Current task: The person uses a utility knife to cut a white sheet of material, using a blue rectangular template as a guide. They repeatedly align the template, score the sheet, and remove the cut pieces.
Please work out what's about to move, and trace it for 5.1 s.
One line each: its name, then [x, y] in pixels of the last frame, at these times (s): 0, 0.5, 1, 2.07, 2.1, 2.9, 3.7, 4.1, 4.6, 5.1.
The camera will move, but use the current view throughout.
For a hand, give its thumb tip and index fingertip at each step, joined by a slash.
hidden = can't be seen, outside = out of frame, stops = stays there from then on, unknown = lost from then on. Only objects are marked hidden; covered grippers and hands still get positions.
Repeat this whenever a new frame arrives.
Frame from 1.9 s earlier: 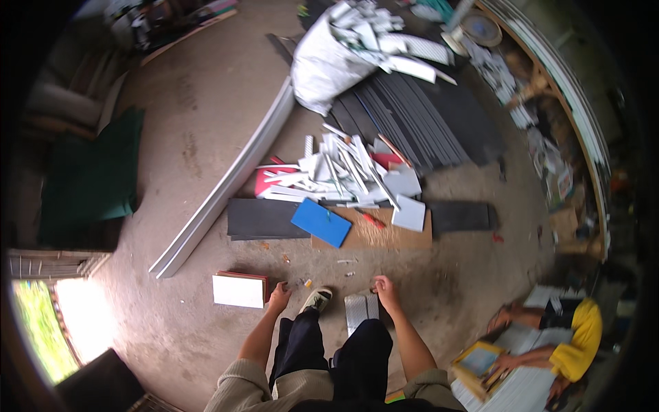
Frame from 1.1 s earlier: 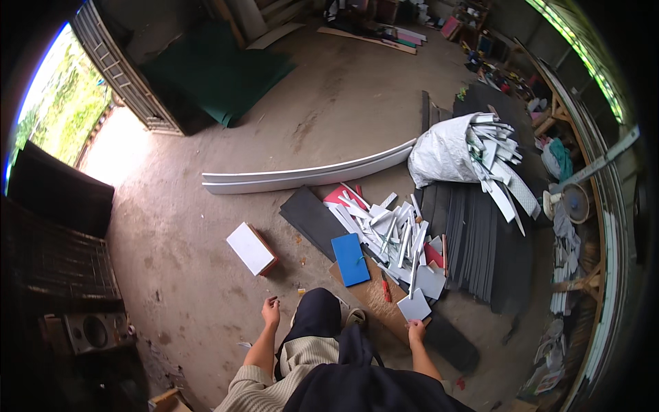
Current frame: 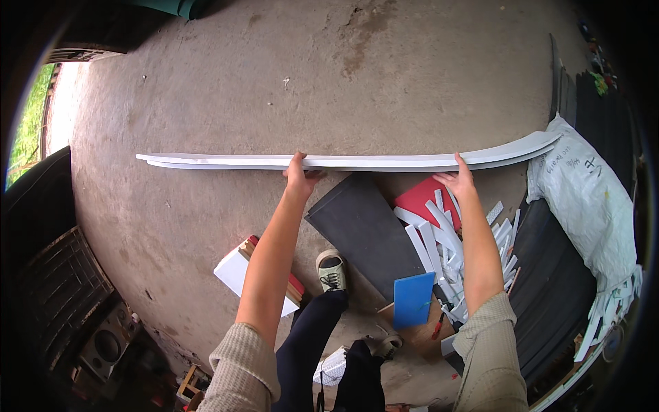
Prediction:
long white foam sheet: [360, 161] [365, 199] [375, 219] [446, 375] [446, 374] [453, 372] [421, 341] [441, 317] [438, 339] [427, 338]
long white foam sheet: [360, 169] [387, 193] [412, 217] stops
left hand: [301, 153]/[304, 157] [276, 222]/[278, 216] [269, 228]/[267, 229] [394, 364]/[386, 354] [401, 363]/[394, 354] [430, 386]/[429, 380] [390, 325]/[381, 316] [425, 309]/[422, 298] [412, 316]/[402, 303] [395, 291]/[395, 284]
right hand: [455, 153]/[454, 165] [433, 220]/[437, 209] [420, 241]/[430, 233] [447, 392]/[452, 385] [447, 392]/[452, 386] [461, 400]/[463, 395] [436, 366]/[436, 364] [439, 354]/[440, 352] [440, 355]/[443, 353] [425, 349]/[428, 346]

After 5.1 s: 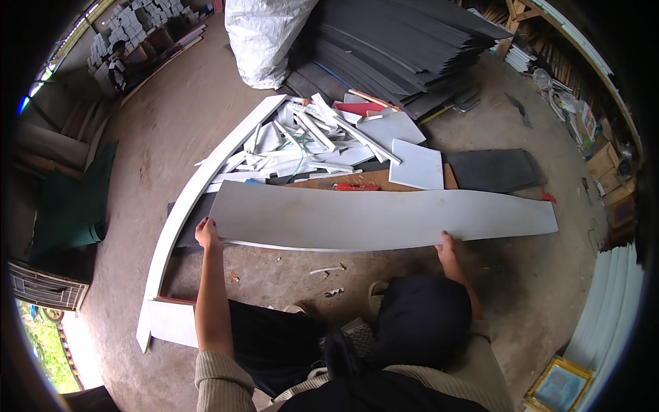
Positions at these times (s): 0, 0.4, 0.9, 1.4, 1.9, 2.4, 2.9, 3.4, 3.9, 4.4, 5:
long white foam sheet: [383, 218] [384, 212] [404, 211] [409, 206] [387, 210] [380, 217] [383, 217] [388, 200] stops
blue rectangular template: [253, 183] [253, 183] [253, 183] [253, 183] [253, 183] [253, 183] [253, 183] [246, 197] [241, 165] [312, 209] [319, 221]
red utility knife: [353, 187] [353, 187] [353, 187] [353, 187] [353, 187] [342, 183] [350, 169] [357, 200] [356, 205] [414, 200] [411, 204]
left hand: [212, 219]/[209, 217] [240, 232]/[235, 231] [259, 242]/[259, 243] [275, 237]/[269, 233] [273, 240]/[255, 231] [282, 244]/[271, 235] [280, 234]/[264, 236] [267, 223]/[248, 239] [232, 184]/[221, 184] [310, 198]/[311, 187] [271, 226]/[265, 217]
right hand: [441, 233]/[443, 229] [452, 220]/[466, 224] [480, 205]/[497, 205] [481, 196]/[488, 191] [362, 182]/[355, 176] [360, 189]/[354, 179] [367, 179]/[368, 169] [367, 217]/[372, 204] [369, 220]/[371, 206] [417, 214]/[426, 205] [380, 205]/[383, 192]

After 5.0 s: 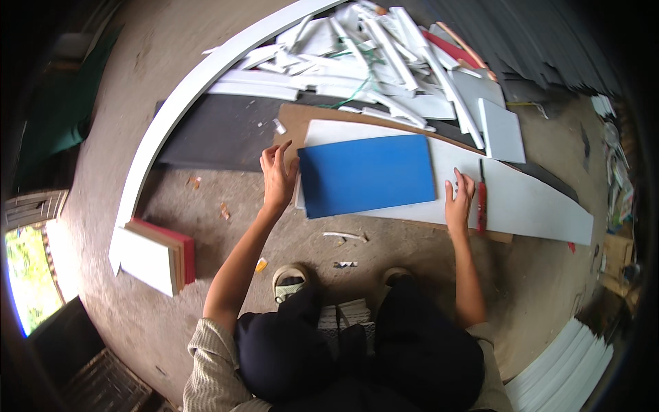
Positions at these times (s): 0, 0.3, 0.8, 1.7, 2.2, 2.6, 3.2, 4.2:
blue rectangular template: [367, 175] [364, 173] [383, 175] [371, 177] stops
left hand: [297, 161]/[292, 145] [301, 192]/[303, 173] [316, 174]/[304, 152] [308, 186]/[306, 165] [305, 208]/[312, 189] [305, 211]/[311, 193] [303, 209]/[308, 192] [291, 208]/[307, 194]
right hand: [447, 183]/[457, 169] [429, 167]/[436, 157] [438, 190]/[451, 178] [427, 196]/[439, 182] [426, 196]/[438, 182] [423, 197]/[435, 182] [424, 190]/[430, 183] [420, 187]/[424, 183]

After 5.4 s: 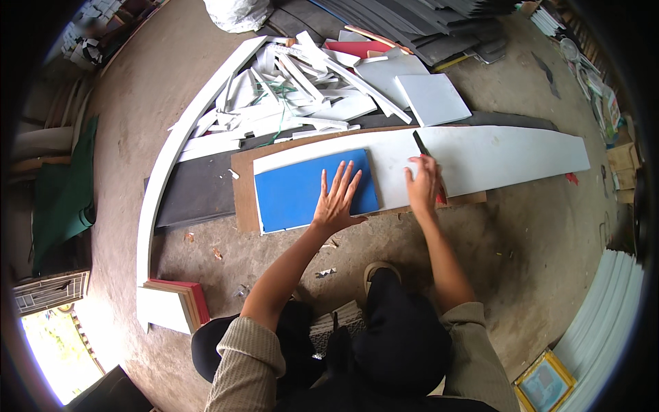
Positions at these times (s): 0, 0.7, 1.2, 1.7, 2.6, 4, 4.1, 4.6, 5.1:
blue rectangular template: [312, 190] [316, 176] [314, 177] [318, 177] [316, 176] [316, 163] stops
red utility knife: [430, 165] [384, 162] [384, 168] [396, 236] [396, 158] [393, 155] [392, 154] [376, 160] [381, 184]
left hand: [365, 219]/[356, 171] [367, 203]/[362, 156] [368, 204]/[363, 157] [368, 202]/[364, 156] [364, 203]/[361, 157] [361, 187]/[359, 143] stops
right hand: [407, 170]/[414, 160] [382, 165]/[388, 161] [374, 157]/[379, 156] [388, 213]/[391, 209] [393, 160]/[398, 157] [389, 160]/[396, 154] [388, 159]/[395, 153] [371, 145]/[374, 143] [376, 170]/[379, 171]

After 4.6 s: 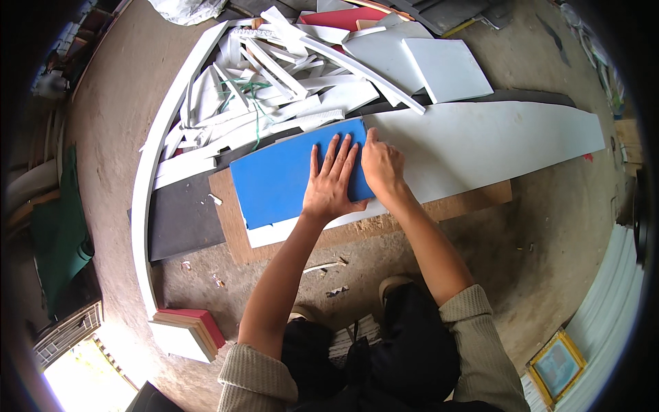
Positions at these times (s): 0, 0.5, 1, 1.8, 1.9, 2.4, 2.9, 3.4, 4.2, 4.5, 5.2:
long white foam sheet: [432, 150] [432, 150] [432, 150] [432, 150] [432, 150] [432, 150] [432, 150] [432, 150] [432, 150] [432, 150] [453, 153]
blue rectangular template: [300, 173] [302, 171] [300, 171] [307, 170] [306, 168] [303, 164] [231, 180] stops
red utility knife: [378, 163] [388, 193] [390, 178] [394, 184] [401, 207] [415, 224] [392, 161] [388, 170] [404, 219] [413, 245] [438, 218]
left hand: [366, 198]/[356, 145] [368, 198]/[357, 145] [366, 196]/[355, 145] [369, 198]/[358, 145] [369, 198]/[356, 146] [364, 196]/[370, 157] [329, 174]/[313, 148] [364, 148]/[352, 118] [362, 138]/[344, 114] [363, 138]/[345, 114] [370, 149]/[352, 115]
right hand: [369, 144]/[374, 141] [379, 176]/[383, 176] [394, 186]/[399, 182] [371, 144]/[378, 139] [376, 164]/[383, 160] [411, 231]/[417, 225] [378, 145]/[388, 142] [373, 144]/[378, 139] [391, 195]/[396, 193] [401, 228]/[405, 224] [429, 196]/[435, 195]

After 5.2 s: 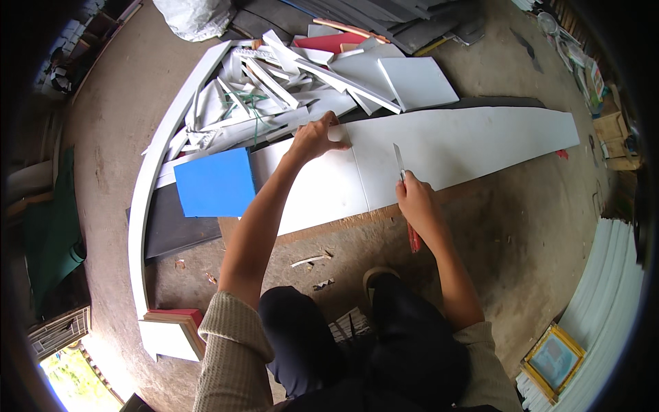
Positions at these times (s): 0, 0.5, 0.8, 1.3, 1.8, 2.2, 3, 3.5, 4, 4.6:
long white foam sheet: [422, 152] [452, 158] [452, 168] [440, 172] [441, 175] [440, 173] [425, 179] [417, 172] [399, 174] [478, 215]
red utility knife: [408, 202] [415, 171] [398, 217] [385, 212] [382, 215] [385, 225] [384, 221] [387, 223] [378, 231] [397, 267]
left hand: [347, 149]/[333, 122] [363, 152]/[355, 136] [363, 167]/[357, 158] [363, 172]/[358, 165] [363, 176]/[358, 168] [352, 171]/[356, 158] [359, 177]/[361, 166] [363, 169]/[361, 156] [364, 170]/[364, 158] [361, 162]/[358, 143]
right hand: [398, 183]/[404, 183] [398, 152]/[402, 140] [388, 190]/[395, 189] [380, 195]/[386, 194] [379, 201]/[386, 199] [378, 202]/[386, 198] [373, 195]/[381, 193] [373, 193]/[382, 191] [365, 201]/[372, 200] [380, 239]/[385, 240]

